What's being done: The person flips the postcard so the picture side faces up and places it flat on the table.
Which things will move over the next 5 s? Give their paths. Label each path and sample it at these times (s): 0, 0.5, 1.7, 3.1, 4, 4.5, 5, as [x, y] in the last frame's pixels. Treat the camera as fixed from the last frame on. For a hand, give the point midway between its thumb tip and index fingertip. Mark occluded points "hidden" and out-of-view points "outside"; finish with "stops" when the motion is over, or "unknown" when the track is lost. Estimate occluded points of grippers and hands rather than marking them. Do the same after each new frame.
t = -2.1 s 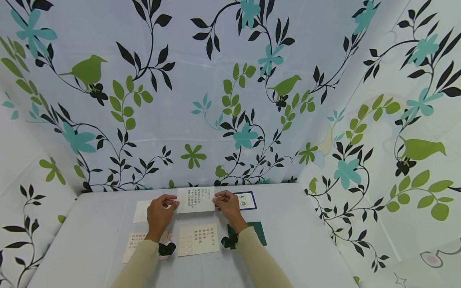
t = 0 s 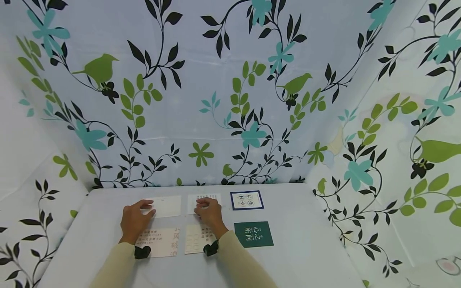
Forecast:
white postcard with large characters: [164, 206] [164, 206] [160, 208] [155, 200] [155, 198] [155, 202] [157, 206]
left hand: [150, 206] [144, 208] [144, 211] [141, 200] [141, 200] [141, 207] [143, 211]
right hand: [192, 205] [178, 207] [176, 206] [181, 198] [180, 199] [179, 206] [180, 211]

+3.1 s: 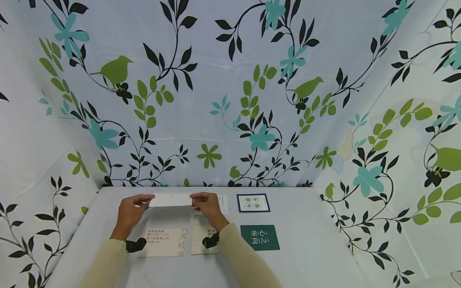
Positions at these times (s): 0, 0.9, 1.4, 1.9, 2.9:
left hand: [149, 199] [149, 199] [149, 206] [151, 210] [151, 213]
right hand: [188, 198] [188, 199] [186, 206] [187, 211] [187, 213]

